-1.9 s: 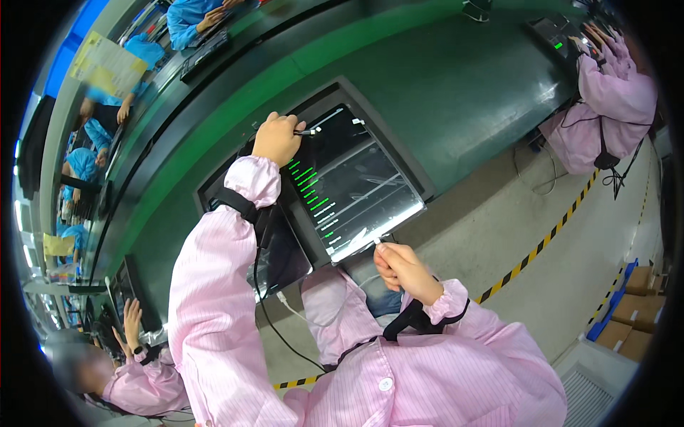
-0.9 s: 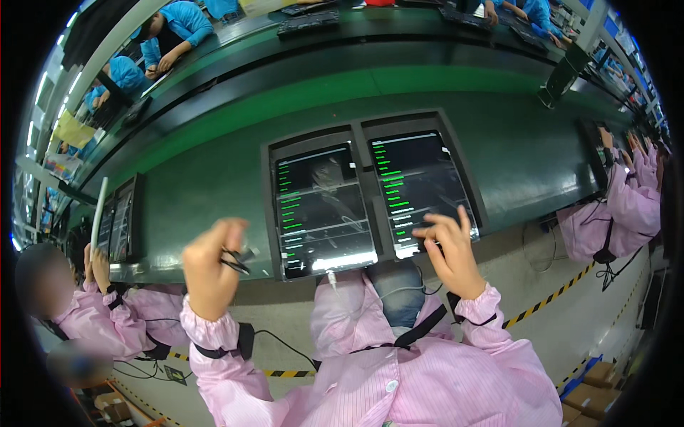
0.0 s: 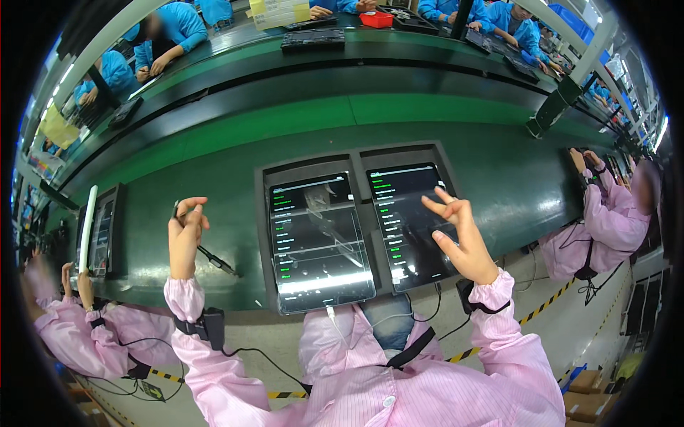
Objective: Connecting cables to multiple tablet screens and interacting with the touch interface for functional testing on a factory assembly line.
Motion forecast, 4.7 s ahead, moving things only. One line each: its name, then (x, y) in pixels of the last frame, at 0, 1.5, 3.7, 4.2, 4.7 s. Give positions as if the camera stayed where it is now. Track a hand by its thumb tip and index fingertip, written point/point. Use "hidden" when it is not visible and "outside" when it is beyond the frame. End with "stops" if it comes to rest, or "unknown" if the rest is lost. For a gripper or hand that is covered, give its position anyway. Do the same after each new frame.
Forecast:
short black adapter cable: (214, 259) (213, 216) stops
short black adapter cable: (217, 262) (223, 223) stops
left hand: (198, 207)/(205, 204) (224, 248)/(206, 234) (221, 248)/(204, 235) unknown
right hand: (436, 233)/(446, 219) (512, 198)/(508, 197) stops

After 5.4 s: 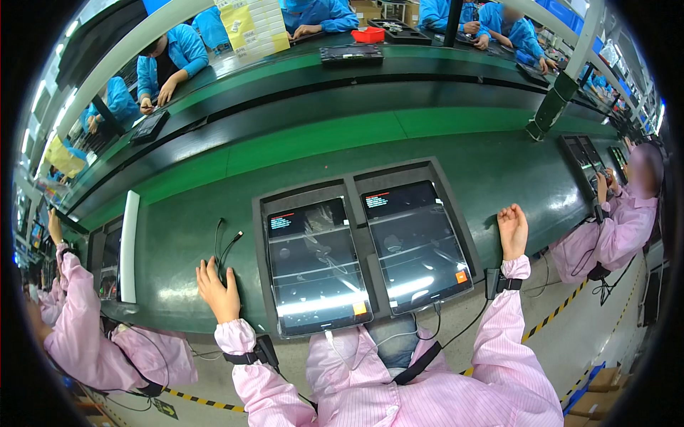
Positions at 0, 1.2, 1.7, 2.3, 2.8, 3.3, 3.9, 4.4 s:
white charging cable: (332, 346) (332, 346) (332, 346) (332, 346) (332, 346) (328, 335) (336, 336) (384, 353)
long black charging cable: (437, 325) (437, 325) (437, 325) (437, 325) (437, 325) (437, 306) (431, 309) (409, 340)
right hand: (518, 207)/(514, 207) (518, 206)/(515, 207) (518, 207)/(514, 207) (518, 206)/(514, 207) (517, 206)/(514, 207) (431, 307)/(443, 310) (425, 311)/(435, 320) (388, 332)/(366, 347)

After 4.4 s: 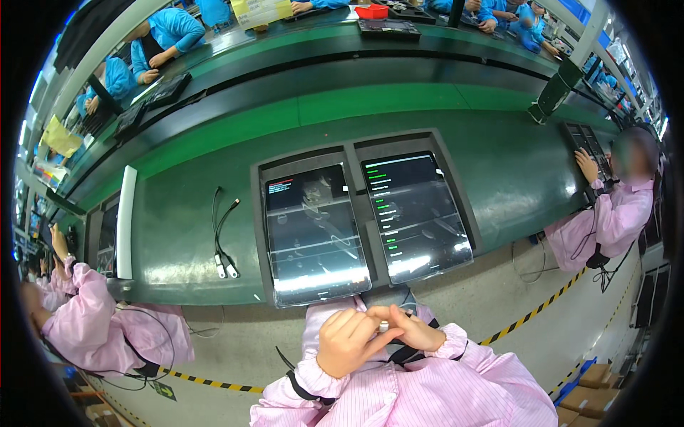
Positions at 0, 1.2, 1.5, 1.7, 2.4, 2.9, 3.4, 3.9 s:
short black adapter cable: (216, 233) (215, 228) (300, 274) (393, 311) (228, 313) (250, 322) (398, 318) (424, 287)
short black adapter cable: (221, 237) (220, 244) (302, 281) (395, 311) (230, 315) (249, 323) (384, 334) (398, 152)
white charging cable: (383, 326) (445, 287) (424, 292) (424, 296) (414, 256) (327, 266) (424, 300) (434, 287)
long black charging cable: (407, 313) (451, 297) (427, 301) (425, 305) (417, 264) (335, 273) (429, 307) (434, 295)
left hand: (397, 334)/(377, 327) (207, 213)/(205, 215) (298, 312)/(298, 305) (380, 334)/(383, 323) (233, 328)/(243, 342) (254, 334)/(263, 340) (376, 345)/(380, 340) (379, 170)/(372, 166)
right hand: (387, 303)/(363, 318) (426, 289)/(412, 317) (395, 304)/(381, 302) (398, 307)/(381, 305) (399, 252)/(392, 236) (315, 276)/(304, 257) (400, 307)/(388, 319) (433, 283)/(423, 300)

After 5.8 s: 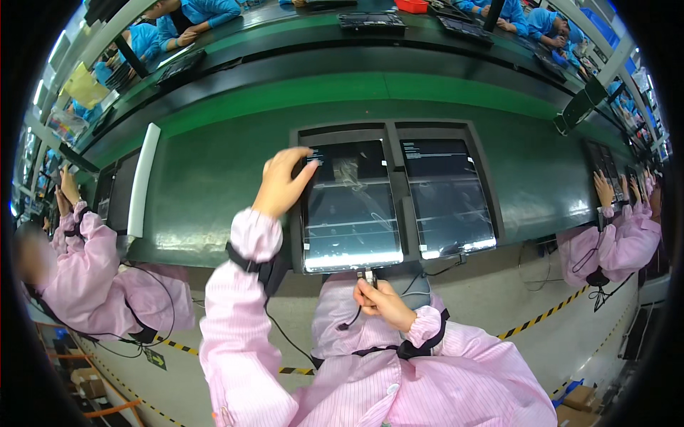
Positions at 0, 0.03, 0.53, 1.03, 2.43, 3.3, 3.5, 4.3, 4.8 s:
short black adapter cable: (356, 311) (356, 307) (352, 294) (369, 281) stops
white charging cable: (369, 278) (368, 277) (370, 274) (483, 306) (525, 274) (531, 220) (520, 222) (499, 236) (479, 243)
long black charging cable: (374, 282) (374, 282) (375, 279) (481, 315) (585, 264) (529, 227) (520, 228) (499, 244) (483, 251)
left hand: (317, 173)/(313, 164) (319, 163)/(315, 154) (327, 149)/(325, 146) (306, 236)/(289, 201) (284, 228)/(283, 212) (280, 211)/(268, 189) unknown
right hand: (363, 279)/(363, 301) (361, 279)/(361, 301) (358, 271)/(356, 294) (460, 297)/(440, 300) (583, 245)/(569, 248) (526, 212)/(511, 213) (517, 215)/(503, 216) (489, 227)/(481, 229) (471, 238)/(462, 225)

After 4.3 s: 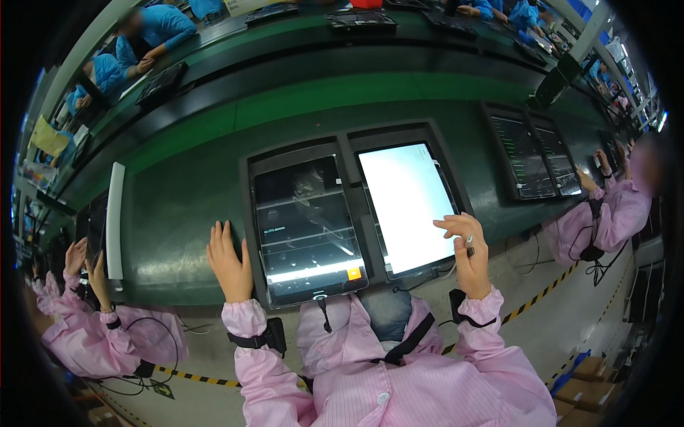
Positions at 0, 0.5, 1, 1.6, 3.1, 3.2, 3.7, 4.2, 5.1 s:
white charging cable: (469, 242) (447, 253) (413, 255) (485, 246) (476, 233) (463, 235) (503, 229) (474, 184) (470, 169)
long black charging cable: (470, 251) (452, 260) (422, 262) (486, 254) (476, 243) (463, 245) (502, 238) (474, 192) (470, 176)
left hand: (242, 240)/(226, 222) (241, 242)/(226, 224) (281, 281)/(244, 241) (295, 289)/(243, 244) (329, 256)/(322, 226) (327, 256)/(319, 224) (250, 228)/(237, 213) (215, 241)/(208, 235) (185, 250)/(178, 240)
right hand: (457, 234)/(449, 236) (438, 248)/(427, 235) (408, 255)/(396, 240) (476, 235)/(462, 232) (463, 229)/(454, 225) (448, 234)/(441, 224) (491, 221)/(477, 221) (463, 189)/(466, 180) (457, 172)/(455, 176)

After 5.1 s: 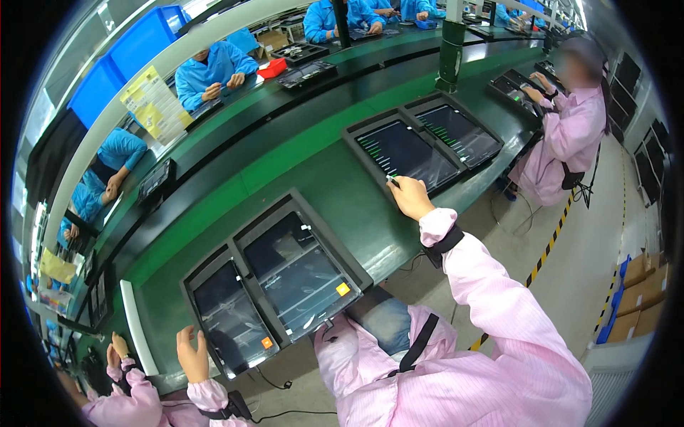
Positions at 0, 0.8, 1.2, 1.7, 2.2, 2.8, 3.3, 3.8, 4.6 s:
white charging cable: (391, 179) (432, 251) (425, 251) (433, 259) stops
long black charging cable: (395, 185) (428, 279) (434, 260) (480, 246) (480, 230) stops
black tray with two tablets: (424, 145) (401, 194) (402, 201) (399, 202) (403, 207) (406, 211) (411, 208) (403, 199) (403, 199)
left hand: (199, 335)/(192, 329) (337, 201)/(325, 188) (343, 185)/(330, 187) (353, 159)/(342, 156) (404, 149)/(380, 149) (413, 159)/(381, 148) (418, 160)/(381, 148) (389, 178)/(385, 168) outside/(377, 424)
right hand: (387, 187)/(389, 190) (435, 256)/(433, 268) (420, 257)/(422, 271) (491, 201)/(484, 218) (474, 201)/(472, 210) (479, 200)/(478, 210) (479, 193)/(480, 204) (496, 186)/(497, 178) (461, 190)/(458, 192)

